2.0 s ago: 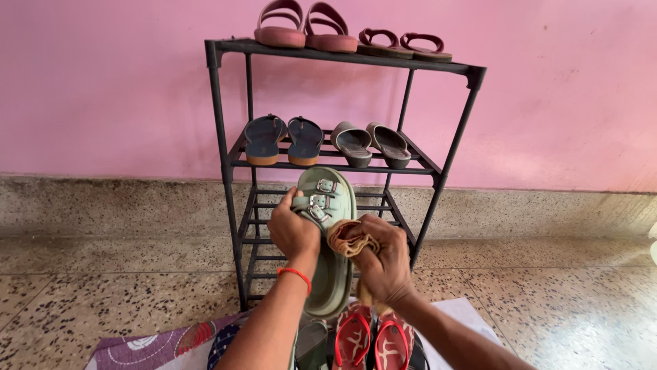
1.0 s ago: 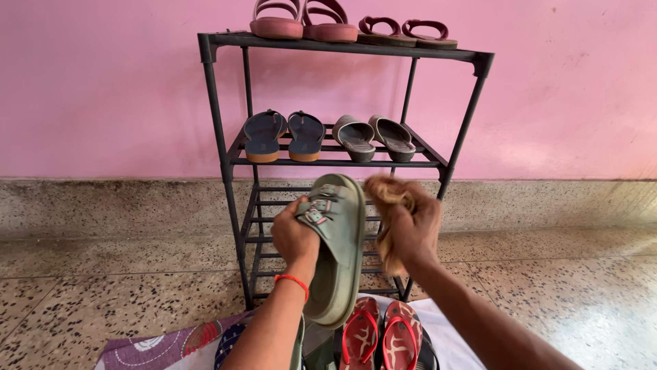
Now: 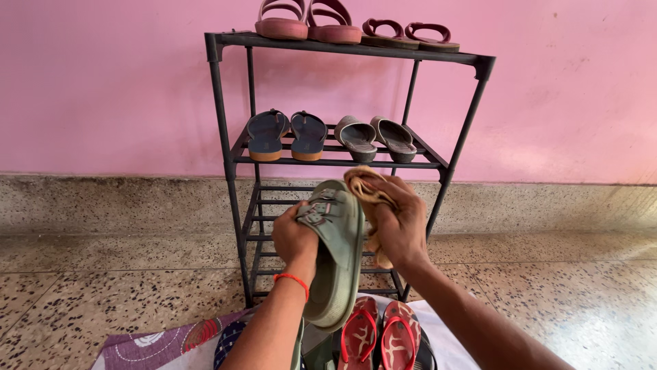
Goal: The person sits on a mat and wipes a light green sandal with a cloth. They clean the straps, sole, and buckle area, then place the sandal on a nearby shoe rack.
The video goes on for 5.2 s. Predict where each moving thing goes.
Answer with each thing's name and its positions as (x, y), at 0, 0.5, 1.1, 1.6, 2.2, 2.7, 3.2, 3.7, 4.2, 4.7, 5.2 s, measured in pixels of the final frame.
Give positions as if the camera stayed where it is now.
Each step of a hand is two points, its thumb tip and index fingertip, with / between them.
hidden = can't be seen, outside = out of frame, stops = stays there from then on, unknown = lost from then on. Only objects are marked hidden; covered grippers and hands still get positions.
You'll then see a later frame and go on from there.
light green buckled sandal: (335, 254) (317, 251) (336, 236) (315, 237) (336, 246) (326, 247) (324, 246) (336, 248) (315, 242) (331, 252) (324, 243)
tan-orange cloth: (370, 200) (337, 251) (359, 220) (344, 257) (359, 215) (365, 228) (346, 232) (370, 205) (342, 255) (371, 215) (356, 240)
left hand: (305, 204)/(308, 204) (293, 197)/(293, 195) (313, 213)/(307, 180) (287, 194)/(284, 180) (315, 202)/(318, 186) (297, 204)/(301, 191) (309, 206)/(307, 188) (318, 209)/(316, 184) (293, 206)/(292, 187) (330, 207)/(329, 188) (302, 211)/(300, 186)
right hand: (379, 215)/(363, 193) (347, 268)/(328, 245) (369, 238)/(357, 197) (339, 260)/(329, 250) (370, 238)/(358, 199) (375, 233)/(356, 215) (361, 252)/(343, 224) (383, 220)/(366, 189) (356, 259)/(338, 246) (379, 226)/(366, 197) (373, 246)/(349, 233)

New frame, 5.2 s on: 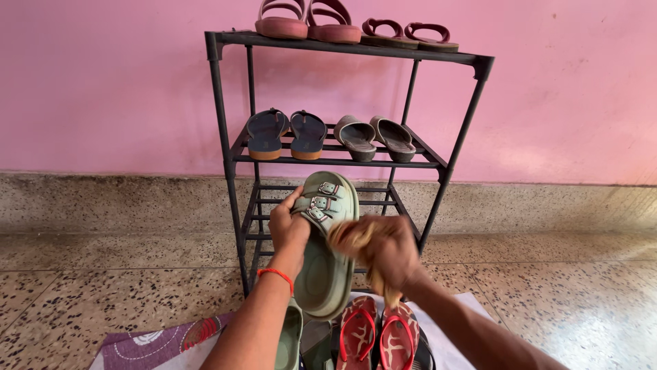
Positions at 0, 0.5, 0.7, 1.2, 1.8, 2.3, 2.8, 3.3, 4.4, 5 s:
light green buckled sandal: (325, 245) (322, 241) (321, 243) (330, 243) (331, 231) (330, 233) (333, 238) (330, 256) (330, 232) (340, 241)
tan-orange cloth: (358, 242) (351, 242) (356, 254) (331, 223) (351, 237) (327, 214) (361, 244) (333, 230) (371, 257) (367, 222)
left hand: (304, 212)/(302, 187) (297, 213)/(292, 187) (296, 212)/(292, 185) (325, 206)/(310, 181) (313, 206)/(309, 172) (322, 194)/(318, 170) (314, 213)/(319, 180) (333, 209)/(325, 185) (307, 205)/(309, 172) (324, 206)/(330, 183)
right hand: (374, 247)/(351, 234) (365, 253)/(342, 230) (378, 259)/(351, 246) (344, 235)/(327, 209) (365, 254)/(351, 237) (344, 241)/(331, 197) (379, 250)/(355, 228) (345, 260)/(329, 216) (377, 255)/(362, 240) (384, 247)/(366, 210)

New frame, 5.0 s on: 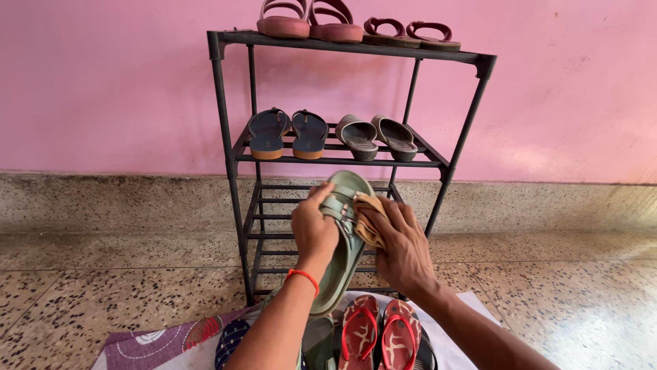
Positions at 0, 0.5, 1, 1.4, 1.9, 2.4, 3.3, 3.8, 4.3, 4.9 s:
light green buckled sandal: (342, 243) (345, 245) (341, 248) (339, 251) (323, 247) (315, 243) (314, 242) (344, 254) (371, 271) (374, 262)
tan-orange cloth: (369, 223) (373, 192) (397, 235) (344, 223) (369, 229) (329, 243) (344, 248) (385, 245) (404, 257) (409, 246)
left hand: (326, 207)/(332, 184) (326, 215)/(338, 185) (319, 217)/(328, 189) (330, 216)/(327, 190) (297, 221)/(301, 191) (291, 216)/(289, 188) (286, 206)/(286, 190) (330, 214)/(328, 194) (368, 243)/(376, 203) (340, 235)/(368, 194)
right hand: (385, 248)/(368, 211) (390, 215)/(371, 180) (412, 242)/(397, 222) (359, 251)/(340, 213) (386, 231)/(361, 219) (349, 263)/(329, 239) (350, 254)/(335, 237) (382, 207)/(377, 219) (387, 203)/(377, 215) (388, 195)/(388, 214)

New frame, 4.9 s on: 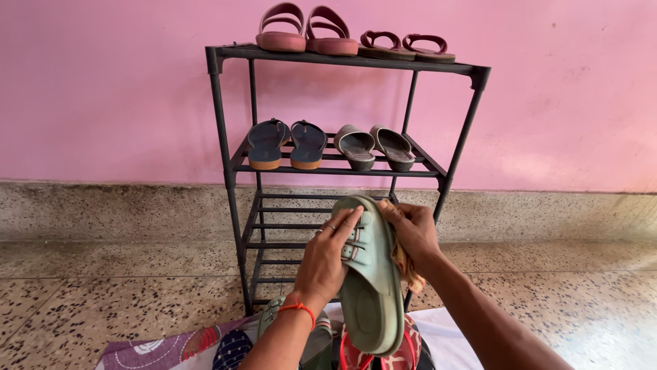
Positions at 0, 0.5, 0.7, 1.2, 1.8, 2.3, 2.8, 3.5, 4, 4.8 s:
light green buckled sandal: (368, 272) (358, 259) (370, 262) (351, 267) (328, 250) (336, 260) (322, 255) (315, 252) (323, 252) (320, 259)
tan-orange cloth: (404, 257) (365, 215) (390, 201) (373, 211) (360, 244) (366, 231) (369, 259) (367, 275) (348, 245) (364, 272)
left hand: (333, 245)/(361, 205) (341, 226)/(349, 191) (352, 231)/(370, 191) (334, 230)/(354, 192) (305, 217)/(316, 177) (323, 215)/(337, 184) (302, 214)/(310, 182) (292, 214)/(299, 181) (297, 216)/(300, 182) (302, 217)/(310, 190)
right hand: (383, 205)/(383, 223) (371, 208)/(369, 202) (400, 186)/(395, 188) (376, 217)/(374, 199) (368, 232)/(362, 224) (372, 223)/(360, 201) (375, 249)/(350, 235) (369, 263)/(338, 254) (360, 249)/(332, 236) (363, 260)/(337, 249)

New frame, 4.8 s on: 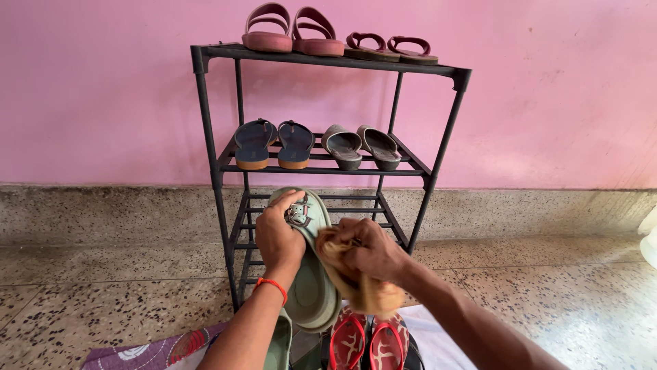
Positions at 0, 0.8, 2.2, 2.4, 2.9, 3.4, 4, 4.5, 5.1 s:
light green buckled sandal: (311, 259) (322, 258) (328, 274) (325, 268) (324, 268) (331, 287) (331, 277) (335, 263) (309, 242)
tan-orange cloth: (354, 271) (370, 267) (372, 258) (378, 267) (377, 269) (391, 249) (392, 272) (386, 261) (353, 300)
left hand: (292, 218)/(300, 191) (300, 219)/(313, 189) (324, 226)/(335, 203) (308, 228)/(330, 200) (310, 228)/(329, 201) (338, 236)/(351, 231) (323, 228)/(342, 231) (326, 223)/(310, 218) (312, 239)/(280, 206)
right hand: (354, 259)/(328, 249) (367, 246)/(348, 248) (373, 245)/(350, 235) (383, 246)/(351, 241) (374, 247)/(350, 246) (390, 239)/(369, 223) (392, 261)/(367, 246) (379, 239)/(372, 236) (349, 286)/(327, 273)

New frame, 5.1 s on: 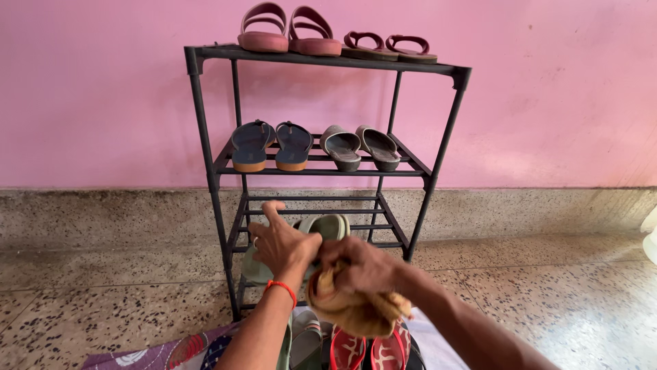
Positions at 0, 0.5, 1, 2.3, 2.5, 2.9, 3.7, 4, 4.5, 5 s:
light green buckled sandal: (306, 243) (290, 244) (299, 248) (296, 246) (288, 240) (292, 242) (291, 247) (298, 236) (309, 256) (296, 253)
tan-orange cloth: (351, 301) (376, 220) (349, 222) (332, 225) (325, 261) (342, 240) (340, 237) (321, 270) (339, 251) (354, 268)
left hand: (310, 239)/(276, 206) (317, 228)/(289, 195) (312, 223)/(275, 206) (301, 217)/(276, 212) (288, 220)/(274, 213) (300, 221)/(283, 212) (298, 224)/(283, 220) (301, 231)/(283, 204) (286, 240)/(298, 207) (270, 248)/(276, 208)
right hand: (346, 287)/(325, 274) (383, 207)/(377, 194) (361, 230)/(349, 208) (339, 249)/(325, 235) (316, 295)/(300, 280) (359, 225)/(345, 218) (333, 281)/(318, 258) (322, 301)/(314, 293) (353, 240)/(340, 229) (359, 251)/(341, 245)

